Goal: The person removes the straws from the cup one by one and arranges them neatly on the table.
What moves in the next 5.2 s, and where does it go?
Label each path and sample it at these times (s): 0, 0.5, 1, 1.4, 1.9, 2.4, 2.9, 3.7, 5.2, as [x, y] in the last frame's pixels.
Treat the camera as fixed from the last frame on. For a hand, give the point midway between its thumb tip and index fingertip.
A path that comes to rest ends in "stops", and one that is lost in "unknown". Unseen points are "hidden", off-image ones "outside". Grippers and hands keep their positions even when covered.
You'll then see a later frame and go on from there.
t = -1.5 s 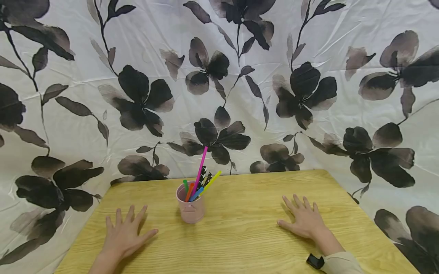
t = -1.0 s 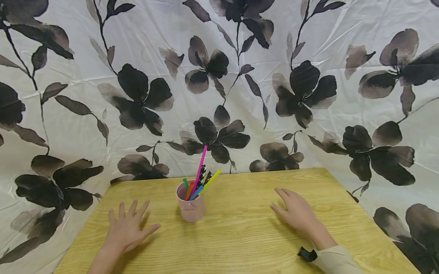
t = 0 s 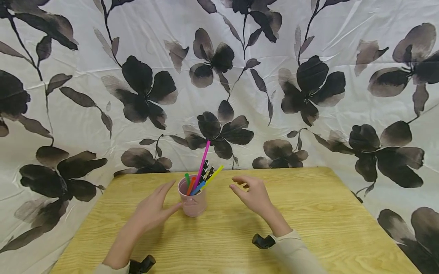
yellow straw: [210, 179] [210, 179] [213, 180] [212, 181] [214, 174] [228, 150] [238, 143] [227, 188] [225, 202]
left hand: [173, 191] [182, 183] [186, 185] [185, 188] [179, 182] stops
right hand: [224, 182] [212, 179] [207, 180] [206, 180] [210, 171] [228, 140] [234, 126] [220, 164] [218, 182]

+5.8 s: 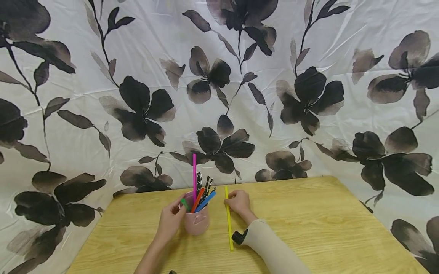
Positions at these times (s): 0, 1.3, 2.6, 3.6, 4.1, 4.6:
yellow straw: [229, 218] [228, 219] [225, 226] stops
blue straw: [205, 202] [205, 202] [205, 202] [201, 207] [226, 179] [243, 180]
right hand: [220, 197] [221, 196] [204, 196] [197, 202] [225, 169] [238, 155]

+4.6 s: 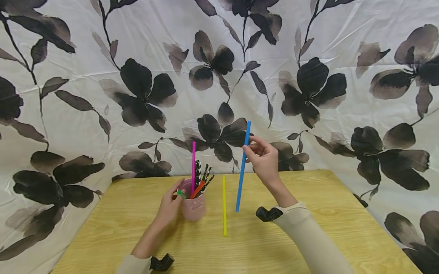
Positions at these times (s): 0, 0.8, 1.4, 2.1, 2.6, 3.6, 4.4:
blue straw: [243, 167] [240, 192] [236, 200] [237, 203] [237, 205] stops
right hand: [239, 143] [230, 166] [228, 175] [228, 181] [227, 184] stops

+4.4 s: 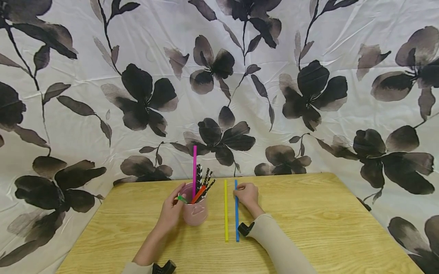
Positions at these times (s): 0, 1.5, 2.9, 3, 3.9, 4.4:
right hand: [229, 188] [228, 187] [229, 188] [229, 188] [230, 185] [217, 179]

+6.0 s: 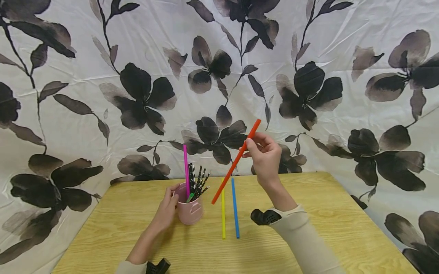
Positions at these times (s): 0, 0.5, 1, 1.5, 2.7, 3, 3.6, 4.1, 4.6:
red-orange straw: [236, 161] [248, 178] [249, 192] [247, 200] [244, 208] stops
right hand: [241, 139] [245, 147] [240, 161] [237, 172] [235, 184] stops

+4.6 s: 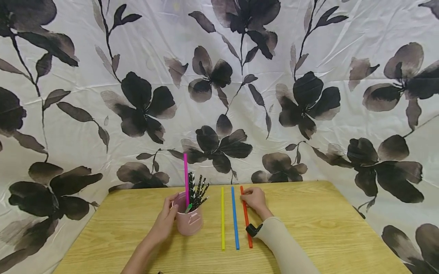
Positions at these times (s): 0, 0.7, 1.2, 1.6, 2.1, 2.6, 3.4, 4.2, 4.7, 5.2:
green straw: [189, 208] [189, 208] [189, 208] [189, 208] [191, 208] [195, 204] [244, 174] [257, 196] [260, 206] [257, 213]
right hand: [235, 194] [236, 192] [228, 185] [204, 195] [183, 209] [189, 200] [249, 139] [248, 165] [248, 179] [245, 187]

